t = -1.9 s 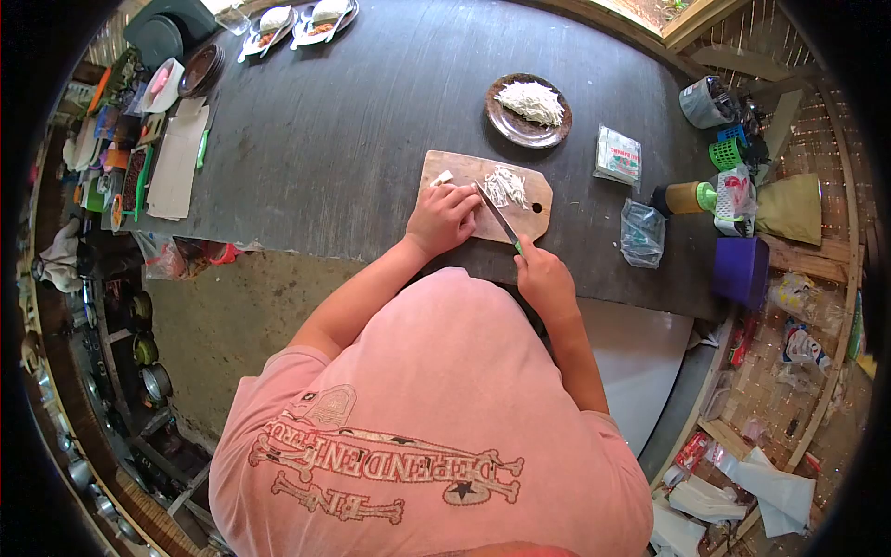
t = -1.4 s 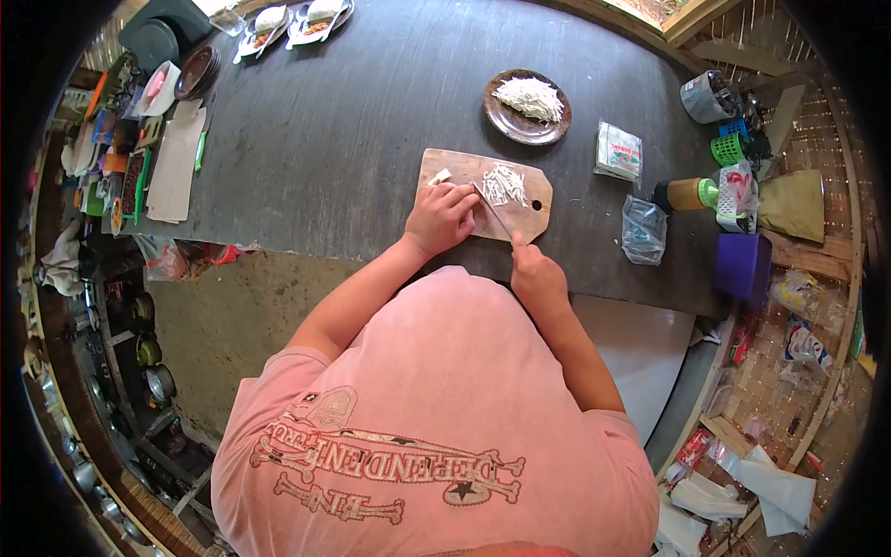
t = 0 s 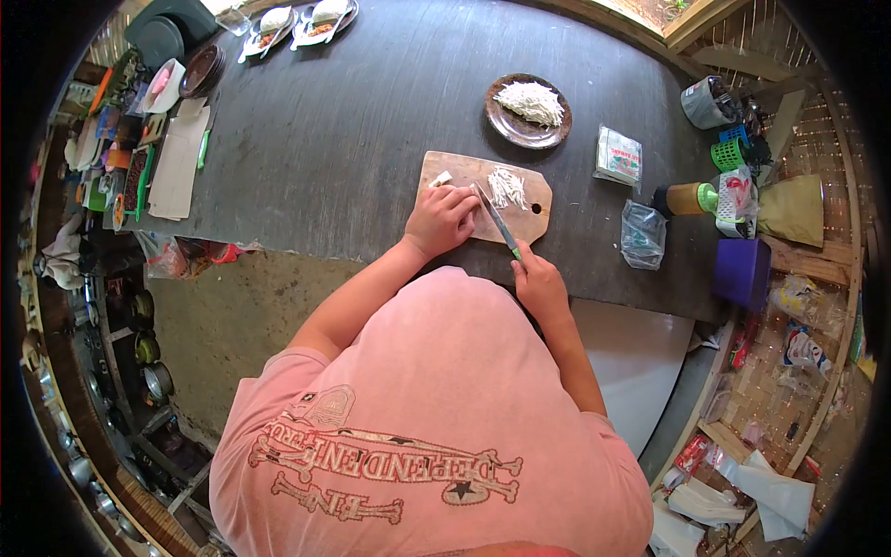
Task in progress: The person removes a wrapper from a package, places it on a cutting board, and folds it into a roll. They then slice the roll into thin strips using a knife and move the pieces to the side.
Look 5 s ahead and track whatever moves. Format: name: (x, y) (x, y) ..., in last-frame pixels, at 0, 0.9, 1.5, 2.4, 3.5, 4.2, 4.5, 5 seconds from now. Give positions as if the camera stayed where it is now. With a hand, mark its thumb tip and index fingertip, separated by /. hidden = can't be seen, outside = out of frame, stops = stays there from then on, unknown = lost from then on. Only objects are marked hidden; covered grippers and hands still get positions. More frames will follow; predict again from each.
knife with green handle: (501, 223) (498, 221) (490, 207) (507, 214) (506, 221) (499, 214) (499, 214) (514, 222)
right hand: (514, 260)/(518, 237) (515, 259)/(518, 236) (507, 241)/(511, 218) (519, 249)/(525, 228) (523, 259)/(528, 240) (518, 253)/(522, 232) (517, 250)/(521, 232) (528, 261)/(534, 242)

